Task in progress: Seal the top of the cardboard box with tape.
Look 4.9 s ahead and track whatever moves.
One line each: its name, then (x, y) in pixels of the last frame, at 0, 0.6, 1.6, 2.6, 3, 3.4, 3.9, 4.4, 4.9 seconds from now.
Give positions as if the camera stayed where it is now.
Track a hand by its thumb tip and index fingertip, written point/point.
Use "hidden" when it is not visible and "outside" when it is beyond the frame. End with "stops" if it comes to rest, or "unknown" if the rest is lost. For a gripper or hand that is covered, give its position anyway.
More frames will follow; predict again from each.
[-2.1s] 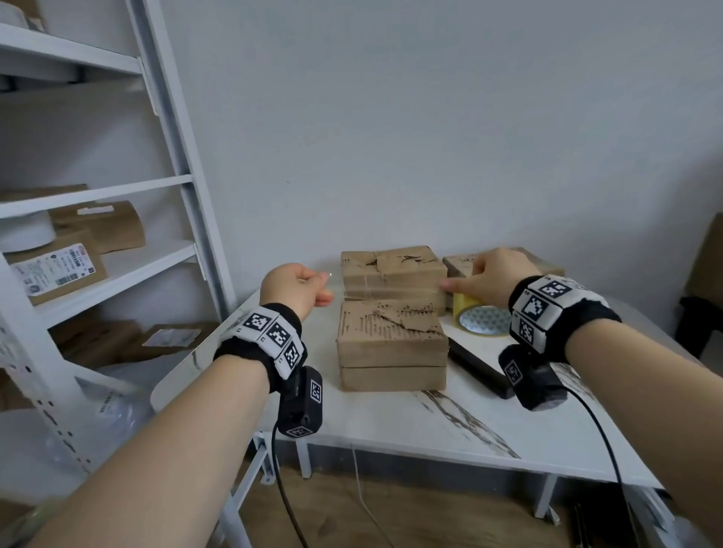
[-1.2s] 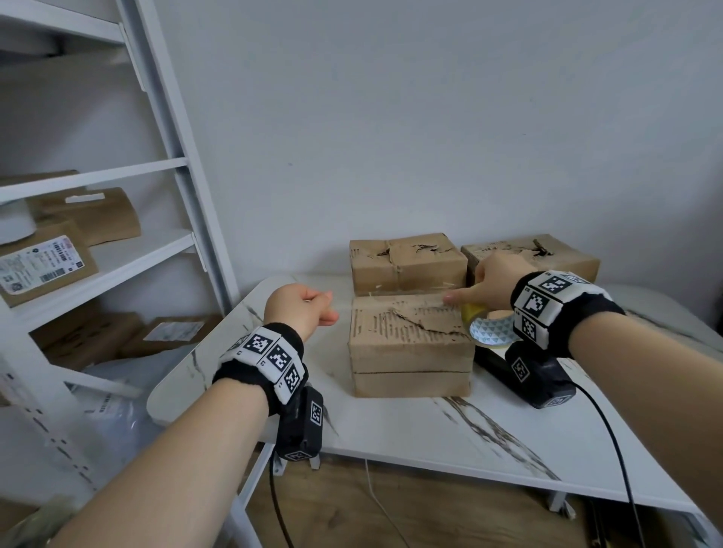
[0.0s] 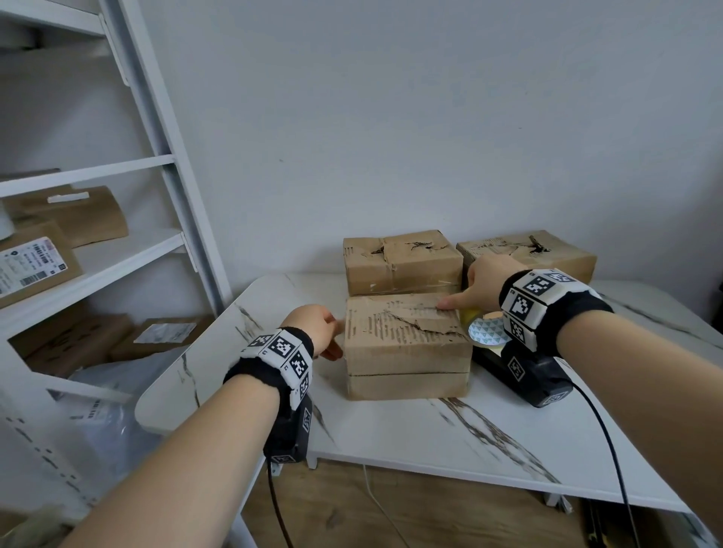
small cardboard box with printed text: (408, 347) (408, 346) (363, 354) (353, 351) (349, 345) (355, 344) (359, 358) (359, 374) (359, 375)
yellowish roll of clear tape: (488, 324) (485, 325) (451, 345) (420, 382) (412, 386) (420, 396) (419, 423) (418, 491) (419, 462)
left hand: (342, 321)/(342, 335) (375, 303)/(373, 329) (348, 311)/(348, 293) (384, 331)/(383, 301) (390, 328)/(374, 294) (403, 343)/(378, 296) (401, 359)/(385, 306) (401, 379)/(385, 318) (403, 383)/(388, 318)
right hand: (433, 303)/(480, 299) (432, 304)/(480, 300) (413, 299)/(451, 315) (403, 360)/(406, 357) (385, 348)/(396, 368) (390, 346)/(416, 376) (408, 417)/(392, 411) (408, 486)/(402, 482) (390, 432)/(400, 436)

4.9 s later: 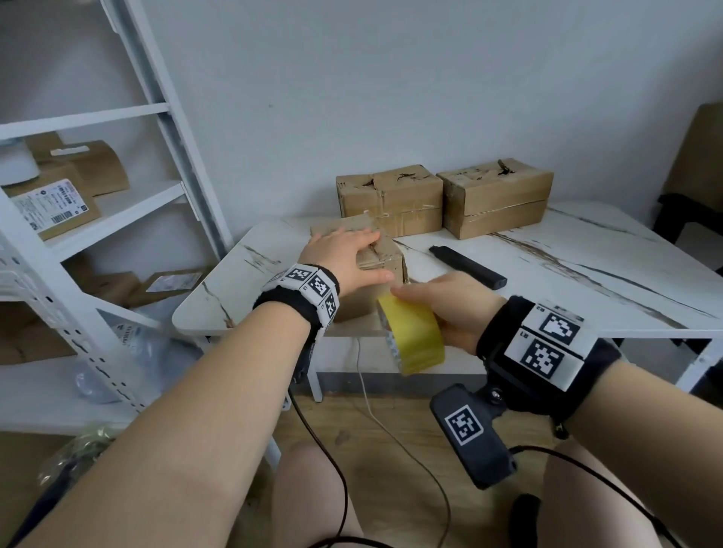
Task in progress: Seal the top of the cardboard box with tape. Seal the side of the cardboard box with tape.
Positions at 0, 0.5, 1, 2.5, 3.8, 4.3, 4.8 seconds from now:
small cardboard box with printed text: (359, 271) (354, 254) (355, 246) (338, 246) stops
yellowish roll of clear tape: (410, 332) (427, 293) (403, 292) (403, 292) (403, 292) (403, 292) (427, 284)
black utility knife: (467, 267) hidden hidden (387, 230) (424, 217) (448, 245) (455, 239)
left hand: (395, 271)/(379, 227) (396, 259)/(369, 220) (392, 261)/(365, 213) (375, 279)/(361, 215) (373, 283)/(360, 214) (376, 277)/(358, 214) (375, 256)/(357, 215)
right hand: (387, 291)/(395, 299) (396, 260)/(412, 266) (433, 229)/(436, 251) (396, 233)/(397, 228) (430, 227)/(435, 223) (418, 237)/(448, 255) (411, 269)/(412, 244)

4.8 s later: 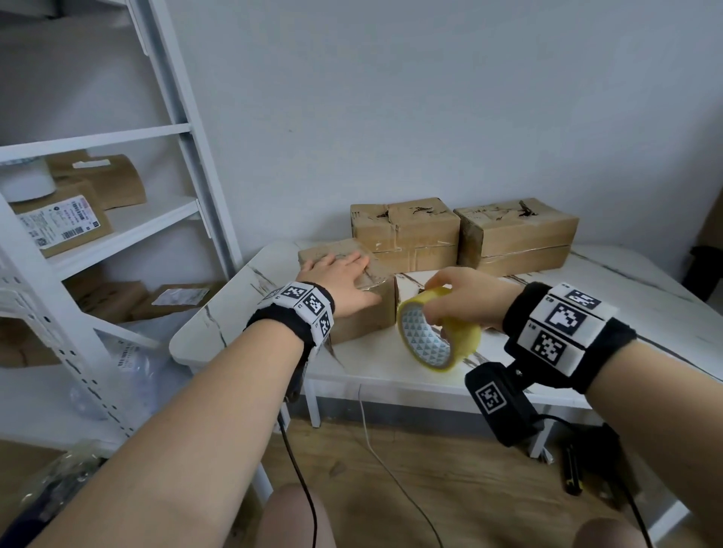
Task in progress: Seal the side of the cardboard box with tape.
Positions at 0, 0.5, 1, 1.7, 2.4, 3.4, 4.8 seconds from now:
small cardboard box with printed text: (349, 292) (348, 290) (356, 295) (356, 295) (356, 295) (342, 292) (382, 302)
yellowish roll of clear tape: (437, 330) (443, 316) (450, 293) (444, 278) (431, 313) (428, 320) (488, 300)
left hand: (384, 296)/(368, 250) (386, 297)/(366, 249) (375, 239)/(370, 222) (393, 259)/(394, 250) (354, 244)/(350, 238) (327, 267)/(314, 251) (423, 205)/(427, 221)
right hand: (422, 319)/(424, 288) (449, 305)/(435, 279) (482, 292)/(448, 253) (471, 282)/(438, 229) (410, 245)/(419, 273) (398, 266)/(403, 280) (488, 241)/(486, 267)

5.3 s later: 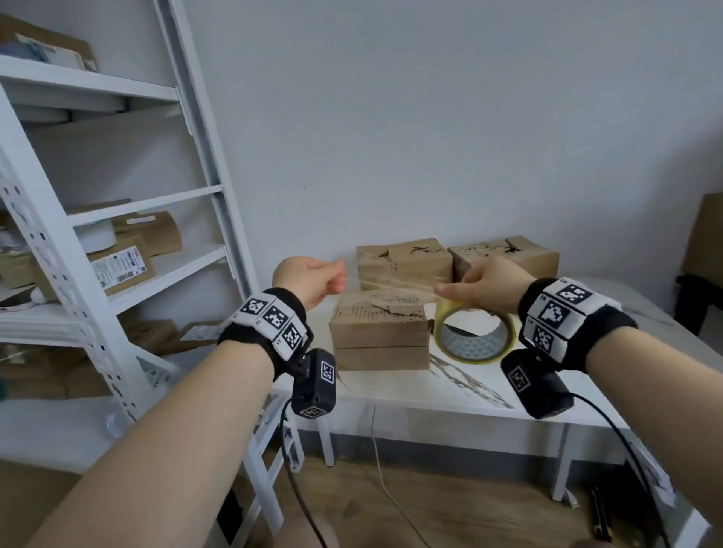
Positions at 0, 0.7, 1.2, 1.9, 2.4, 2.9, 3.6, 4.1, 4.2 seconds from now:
yellowish roll of clear tape: (473, 328) (463, 317) (466, 323) (462, 326) (455, 335) (454, 346) stops
left hand: (343, 258)/(348, 271) (314, 296)/(319, 306) (318, 299)/(323, 307) (330, 320)/(327, 326) (380, 310)/(362, 291) (433, 338)/(412, 302) (364, 299)/(345, 288) (433, 340)/(415, 293) (437, 348)/(408, 292)
right hand: (431, 287)/(470, 301) (423, 297)/(469, 290) (425, 303)/(467, 292) (419, 311)/(461, 299) (412, 315)/(453, 309) (412, 315)/(454, 319) stops

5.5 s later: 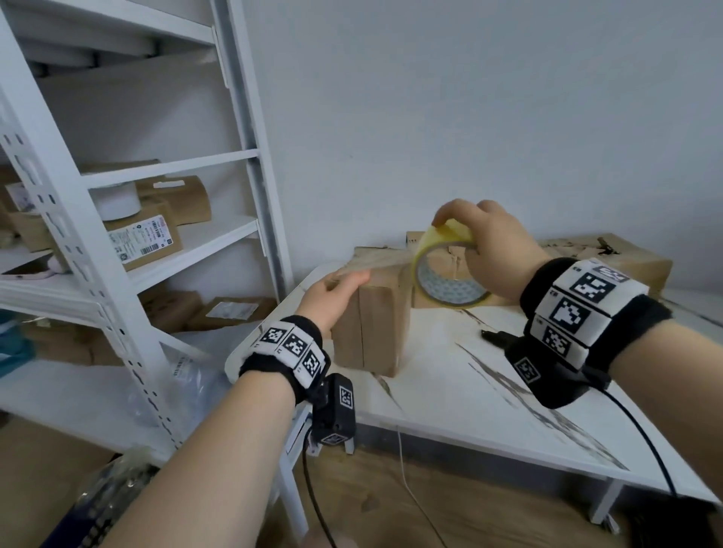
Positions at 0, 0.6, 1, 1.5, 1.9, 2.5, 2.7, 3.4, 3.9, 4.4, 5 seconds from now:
small cardboard box with printed text: (373, 313) (376, 311) (381, 311) (381, 311) (387, 309) (374, 302) (370, 296) (337, 298) (321, 306) stops
yellowish roll of clear tape: (452, 266) (457, 266) (457, 272) (450, 313) (453, 312) (441, 279) (466, 307) (414, 294) (389, 276) (415, 318) (414, 324)
left hand: (377, 266)/(362, 275) (373, 263)/(354, 244) (366, 264)/(361, 245) (365, 266)/(366, 256) (419, 287)/(379, 254) (389, 271)/(360, 249) (370, 262)/(342, 250) (321, 266)/(317, 281) (293, 278)/(291, 296) (285, 292)/(280, 309) (386, 339)/(366, 268)
right hand: (479, 241)/(434, 214) (487, 241)/(442, 218) (483, 248)/(441, 222) (474, 290)/(435, 258) (474, 293)/(440, 258) (448, 278)/(452, 238) (481, 295)/(451, 258) (429, 293)/(408, 246) (396, 273)/(388, 225) (434, 293)/(383, 275) (427, 307)/(381, 279)

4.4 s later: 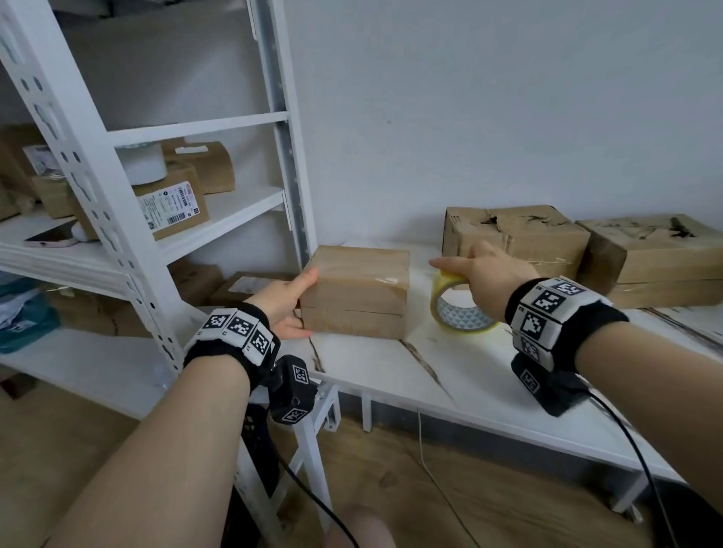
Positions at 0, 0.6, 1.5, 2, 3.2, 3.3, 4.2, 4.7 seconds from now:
small cardboard box with printed text: (356, 292) (359, 290) (409, 288) (377, 280) (362, 288) (364, 287) (384, 278) (365, 286)
yellowish roll of clear tape: (463, 302) (461, 308) (497, 271) (504, 257) (424, 300) (423, 300) (469, 295) (473, 323)
left hand: (322, 269)/(314, 288) (433, 324)/(409, 245) (440, 276)/(425, 224) (405, 250)/(379, 226) (404, 289)/(383, 219) (393, 286)/(381, 220) (389, 251)/(370, 219) (353, 256)/(338, 262)
right hand: (486, 276)/(428, 254) (477, 291)/(425, 258) (508, 247)/(491, 203) (503, 243)/(469, 213) (418, 273)/(397, 248) (431, 281)/(410, 240) (502, 274)/(454, 238) (503, 304)/(446, 272)

